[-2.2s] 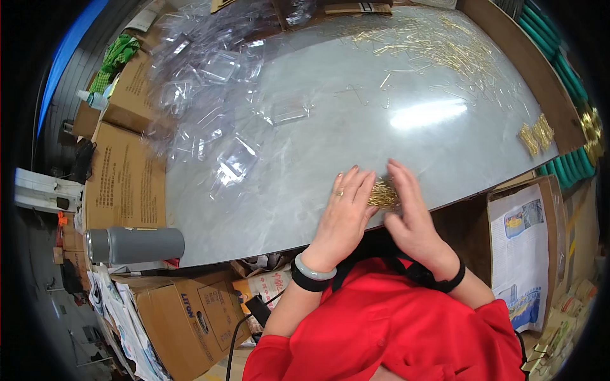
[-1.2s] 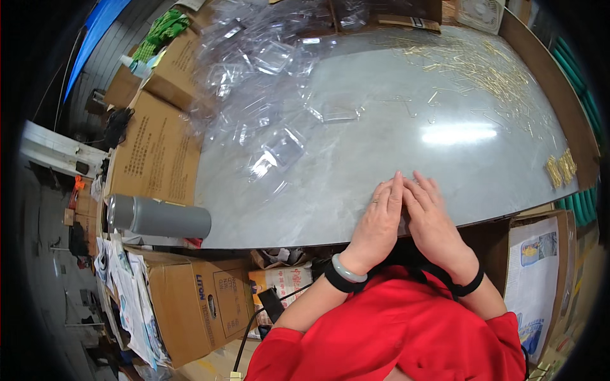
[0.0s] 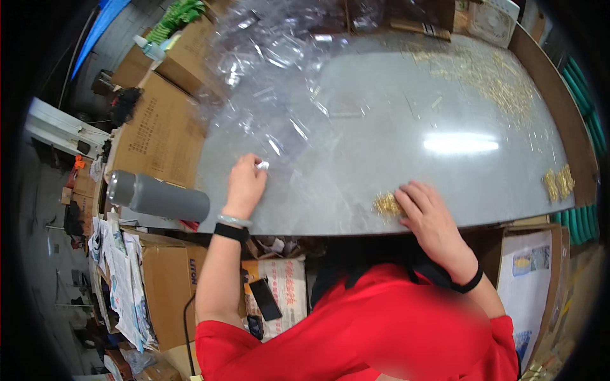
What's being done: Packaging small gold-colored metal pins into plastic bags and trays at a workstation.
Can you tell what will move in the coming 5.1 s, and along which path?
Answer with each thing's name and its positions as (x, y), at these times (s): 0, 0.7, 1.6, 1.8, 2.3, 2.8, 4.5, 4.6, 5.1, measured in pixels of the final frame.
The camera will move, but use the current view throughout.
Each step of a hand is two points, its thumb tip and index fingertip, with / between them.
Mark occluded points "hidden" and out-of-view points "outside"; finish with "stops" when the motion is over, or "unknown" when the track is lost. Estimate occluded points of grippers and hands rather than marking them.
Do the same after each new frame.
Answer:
bunch of gold metal pins: (388, 204) (387, 201) (392, 196) (399, 198) (415, 203) (407, 198) (408, 207) (407, 205) (412, 207)
clear plastic tray: (273, 171) (383, 251) (391, 201) (398, 203) (416, 203) (409, 203) (411, 209) stops
left hand: (259, 172)/(255, 161) (376, 259)/(377, 234) (386, 216)/(373, 178) (394, 226)/(386, 184) (407, 216)/(406, 185) (402, 215)/(402, 184) (402, 218)/(408, 191) (403, 218)/(408, 190) (405, 220)/(409, 197)
right hand: (408, 213)/(401, 193) (405, 215)/(400, 192) (409, 206)/(400, 186) (409, 210)/(405, 183) (430, 213)/(432, 183) (418, 206)/(424, 180) (421, 198)/(422, 195) (420, 202)/(420, 198) (428, 197)/(428, 183)

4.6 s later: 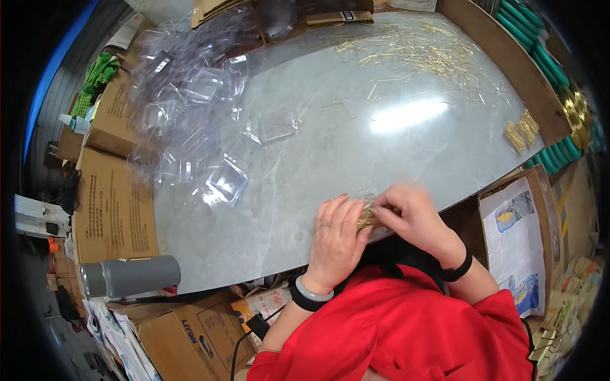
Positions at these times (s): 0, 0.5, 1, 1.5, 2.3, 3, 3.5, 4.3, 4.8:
bunch of gold metal pins: (366, 214) (371, 214) (371, 213) (364, 212) (365, 212) (361, 203) (366, 200) (362, 211) (360, 214)
clear plastic tray: (369, 217) (373, 215) (372, 217) (365, 216) (365, 214) (363, 205) (367, 201) (362, 211) (360, 214)
left hand: (366, 228)/(362, 200) (369, 229)/(365, 206) (367, 228)/(363, 203) (361, 222)/(357, 201) (358, 223)/(355, 197) (354, 219)/(330, 195) (374, 225)/(348, 195) (368, 231)/(352, 211) (368, 229)/(350, 208)
right hand: (379, 206)/(378, 202) (386, 199)/(381, 185) (375, 187)/(364, 168) (384, 233)/(380, 201) (377, 204)/(368, 189) (388, 191)/(385, 174) (396, 200)/(395, 180) (374, 211)/(369, 189) (380, 215)/(371, 195)

